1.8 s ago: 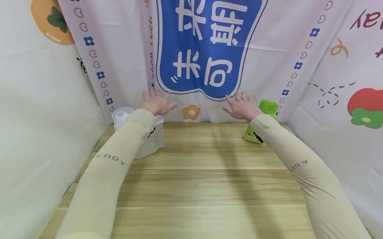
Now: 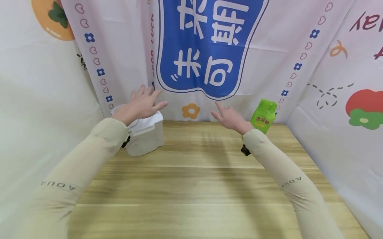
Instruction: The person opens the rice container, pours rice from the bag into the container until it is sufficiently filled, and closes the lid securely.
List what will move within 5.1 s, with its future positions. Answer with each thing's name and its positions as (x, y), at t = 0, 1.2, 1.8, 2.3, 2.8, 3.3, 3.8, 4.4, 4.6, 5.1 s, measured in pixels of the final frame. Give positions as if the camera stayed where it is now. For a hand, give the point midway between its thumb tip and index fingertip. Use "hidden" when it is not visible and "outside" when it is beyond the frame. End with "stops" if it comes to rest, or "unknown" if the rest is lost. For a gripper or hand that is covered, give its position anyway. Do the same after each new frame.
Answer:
clear plastic rice container with white lid: (140, 131) (140, 131) (140, 131) (140, 131) (141, 131) (140, 131) (142, 131) (152, 131) (158, 130) (171, 128)
left hand: (160, 96) (118, 97) (104, 114) (113, 122) (119, 128) (121, 129) (124, 129) (135, 127) (142, 126) (156, 123)
right hand: (208, 107) (180, 109) (172, 113) (166, 118) (161, 121) (159, 126) (161, 125) (164, 124) (168, 123) (182, 123)

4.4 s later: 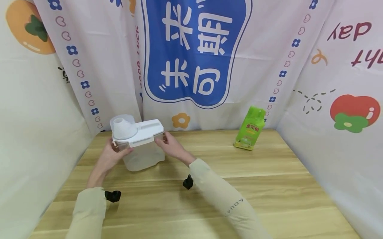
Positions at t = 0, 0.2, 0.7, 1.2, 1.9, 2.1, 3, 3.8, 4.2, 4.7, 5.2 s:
clear plastic rice container with white lid: (139, 143) (145, 142) (158, 140) (170, 142) (182, 146) (185, 148) (192, 151) stops
left hand: (122, 139) (129, 137) (144, 135) (151, 138) (165, 144) (168, 146) (175, 149) (173, 139) (174, 135) stops
right hand: (153, 135) (157, 134) (171, 133) (182, 137) (197, 142) (199, 144) (208, 146) (211, 151) (208, 153) (206, 153) (204, 152)

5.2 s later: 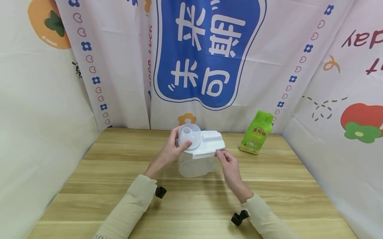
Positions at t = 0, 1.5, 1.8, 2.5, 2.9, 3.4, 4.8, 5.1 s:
right hand: (211, 153) (209, 153) (209, 153) (210, 154) (210, 154) (211, 155) (217, 141) (215, 139)

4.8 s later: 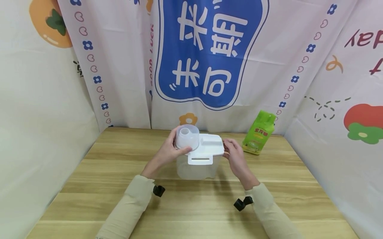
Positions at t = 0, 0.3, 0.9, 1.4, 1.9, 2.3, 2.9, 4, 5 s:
left hand: (182, 137) (180, 135) (173, 130) (172, 130) (173, 131) (173, 132) (173, 131) (172, 131) (171, 139)
right hand: (219, 141) (216, 139) (212, 145) (209, 149) (208, 150) (208, 151) (208, 150) (209, 149) (209, 138)

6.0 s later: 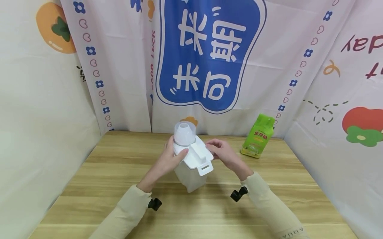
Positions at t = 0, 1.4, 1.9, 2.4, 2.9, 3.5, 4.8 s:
left hand: (177, 141) (180, 133) (174, 138) (172, 145) stops

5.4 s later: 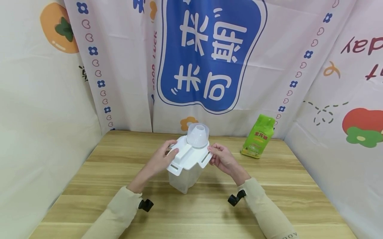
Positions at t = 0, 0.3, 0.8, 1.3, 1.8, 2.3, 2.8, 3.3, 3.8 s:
left hand: (173, 145) (174, 147) (179, 154) (173, 149) (168, 145) stops
right hand: (205, 150) (205, 148) (208, 143) (208, 140) (207, 136) (204, 142) (203, 145) (205, 148) (206, 151)

